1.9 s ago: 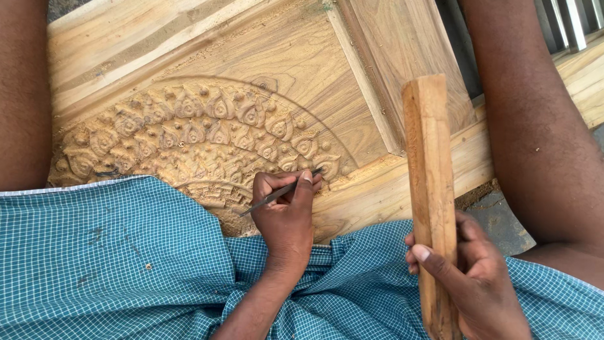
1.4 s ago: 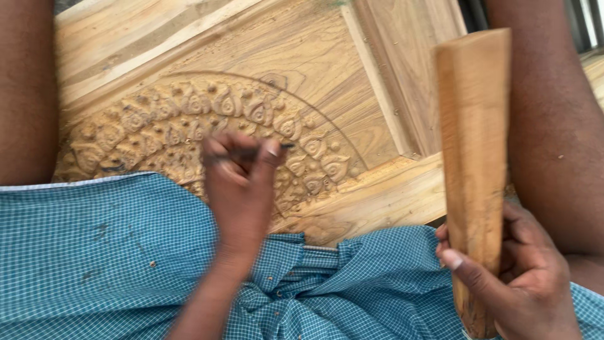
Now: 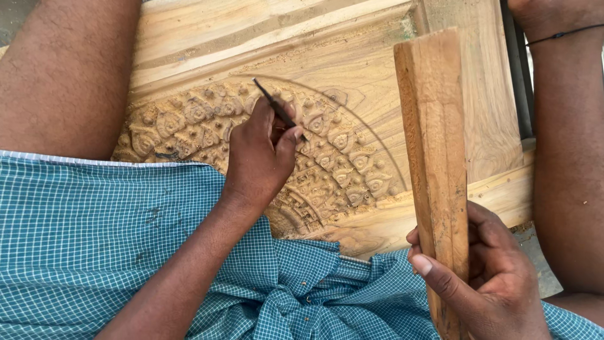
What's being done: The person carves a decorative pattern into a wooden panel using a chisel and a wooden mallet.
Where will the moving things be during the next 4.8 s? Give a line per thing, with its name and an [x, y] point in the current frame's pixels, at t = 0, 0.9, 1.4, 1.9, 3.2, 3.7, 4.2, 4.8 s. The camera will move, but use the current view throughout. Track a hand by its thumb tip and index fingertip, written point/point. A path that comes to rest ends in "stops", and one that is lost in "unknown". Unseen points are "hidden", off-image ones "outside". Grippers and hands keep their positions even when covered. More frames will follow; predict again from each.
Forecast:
thin dark metal chisel: [280, 110] [295, 111] [295, 105] [307, 101] [338, 118] [346, 139] [347, 134] [348, 128]
wooden block mallet: [440, 184] [382, 72] [381, 50] [387, 68] [485, 144] [476, 161] [455, 186] [506, 196]
left hand: [298, 130]/[290, 116] [298, 129]/[296, 121] [298, 120]/[298, 109] [305, 126]/[306, 117] [317, 145]/[329, 125] [306, 145]/[338, 137] [281, 135]/[315, 121] [318, 145]/[330, 139]
right hand: [420, 256]/[444, 209] [388, 167]/[417, 35] [403, 101]/[401, 11] [426, 70]/[434, 29] [430, 198]/[490, 163] [419, 241]/[476, 208] [413, 252]/[469, 221] [444, 271]/[472, 233]

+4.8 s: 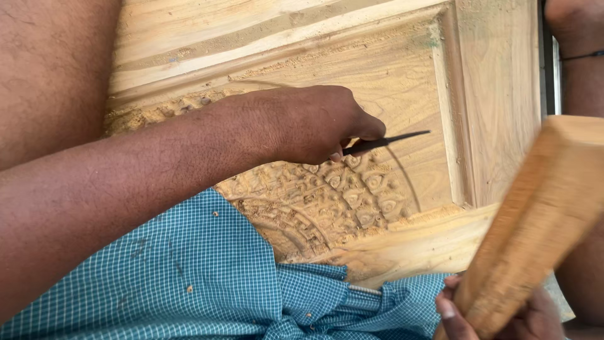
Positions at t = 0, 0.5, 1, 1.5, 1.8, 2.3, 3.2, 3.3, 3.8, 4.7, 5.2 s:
thin dark metal chisel: [382, 143] [375, 148] [352, 122] [332, 113] [315, 123] [264, 211] [301, 223] [331, 213] [338, 194] hidden hidden
wooden block mallet: [524, 231] [547, 204] [540, 132] [506, 93] [500, 74] [492, 131] [507, 321] outside [461, 227] [406, 207] [393, 202]
left hand: [347, 157]/[359, 151] [346, 157]/[364, 153] [327, 139]/[351, 121] [324, 126]/[335, 115] [318, 127]/[328, 115] [293, 173]/[276, 179] [336, 209]/[312, 206] [335, 201]/[318, 206] [341, 200]/[318, 199] outside outside
right hand: [451, 298]/[483, 262] [467, 257]/[501, 227] [529, 203]/[558, 181] [526, 172]/[543, 123] [519, 169]/[557, 91] [471, 218]/[531, 142] [499, 335]/[412, 208] [500, 335]/[439, 234] [474, 257]/[426, 197] outside outside

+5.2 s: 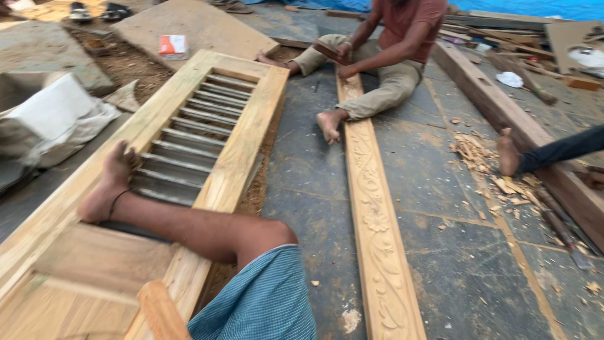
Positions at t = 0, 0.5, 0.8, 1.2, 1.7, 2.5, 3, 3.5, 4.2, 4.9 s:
wooden block mallet: [164, 316] [283, 323] [252, 330] outside [207, 326] [156, 302] outside [17, 254] [22, 280] [87, 286]
left hand: [131, 161]/[112, 167] outside outside outside outside outside outside outside outside outside/[39, 337]
right hand: [126, 133]/[124, 142] [170, 127]/[174, 130] [171, 215]/[177, 208] outside outside outside/[167, 330] [3, 317]/outside [37, 292]/[32, 265] [48, 296]/[34, 264] [92, 338]/[97, 291]

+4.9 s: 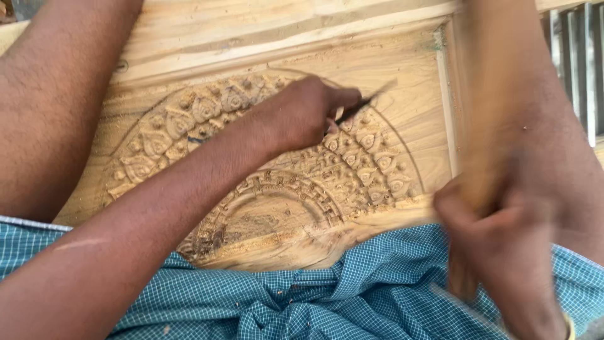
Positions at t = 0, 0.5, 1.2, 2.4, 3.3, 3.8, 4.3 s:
thin dark metal chisel: [359, 107] [349, 87] [353, 114] [331, 86] [261, 160] [278, 173] hidden
wooden block mallet: [484, 146] [497, 159] [526, 237] [520, 95] [439, 108] [267, 259] [314, 177]
left hand: [331, 124]/[351, 114] [336, 109]/[342, 101] [332, 128]/[350, 119] [314, 117]/[322, 103] [278, 140]/[267, 149] [294, 157]/[286, 167] [313, 162]/[285, 161]
right hand: [431, 201]/[477, 159] [436, 222]/[473, 197] [501, 208]/[535, 180] [483, 167]/[508, 146] [439, 182]/[479, 126] [408, 238]/[373, 146] [386, 184]/[339, 114]

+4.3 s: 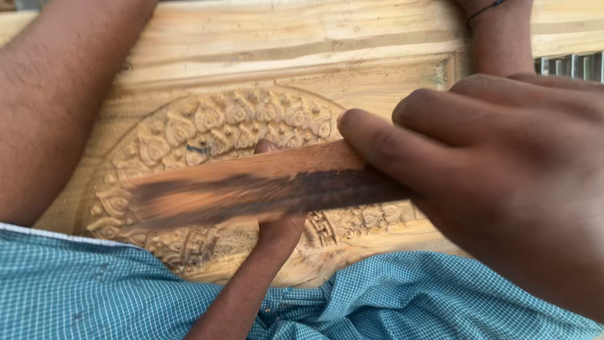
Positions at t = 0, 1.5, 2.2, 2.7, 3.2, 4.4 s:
thin dark metal chisel: hidden [362, 110] [362, 116] [362, 107] [320, 118] [285, 83]
wooden block mallet: [330, 179] [469, 188] [504, 144] [506, 115] [483, 102] [385, 32]
left hand: [317, 165]/[291, 162] [342, 130]/[355, 122] [342, 135]/[359, 122] [339, 131]/[359, 103] [306, 152]/[305, 139] [291, 102]/[289, 90]
right hand: [395, 189]/[357, 124] [436, 251]/[446, 224] [476, 195]/[490, 171] [478, 179]/[486, 149] [457, 148]/[486, 96] [421, 88]/[410, 21]

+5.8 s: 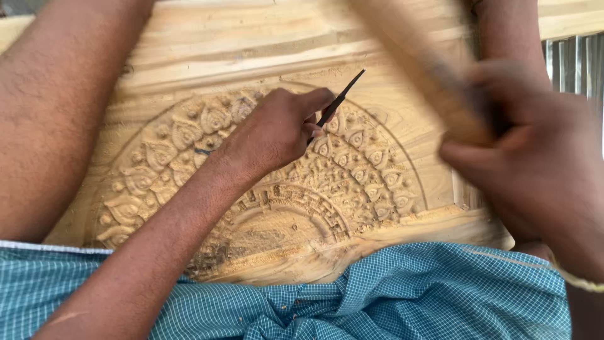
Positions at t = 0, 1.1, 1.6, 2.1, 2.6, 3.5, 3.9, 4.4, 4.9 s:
thin dark metal chisel: [334, 106] [339, 83] [350, 108] [345, 101] [335, 84] [309, 84] [301, 94] [262, 164] [280, 157]
wooden block mallet: [444, 90] [468, 167] [521, 200] [444, 140] [485, 105] [404, 66] [452, 53] [469, 124] [381, 165]
left hand: [323, 125]/[334, 105] [324, 96]/[334, 99] [329, 123]/[341, 114] [325, 117]/[345, 103] [314, 111]/[329, 95] [296, 104]/[307, 87] [299, 115]/[302, 105] [283, 140]/[275, 148] [301, 141]/[287, 148]
right hand: [455, 137]/[468, 102] [433, 214]/[468, 182] [481, 197]/[483, 202] [458, 185]/[474, 177] [467, 139]/[481, 118] [439, 111]/[442, 44] [447, 128]/[474, 62] [448, 202]/[476, 149] [417, 170]/[355, 113]

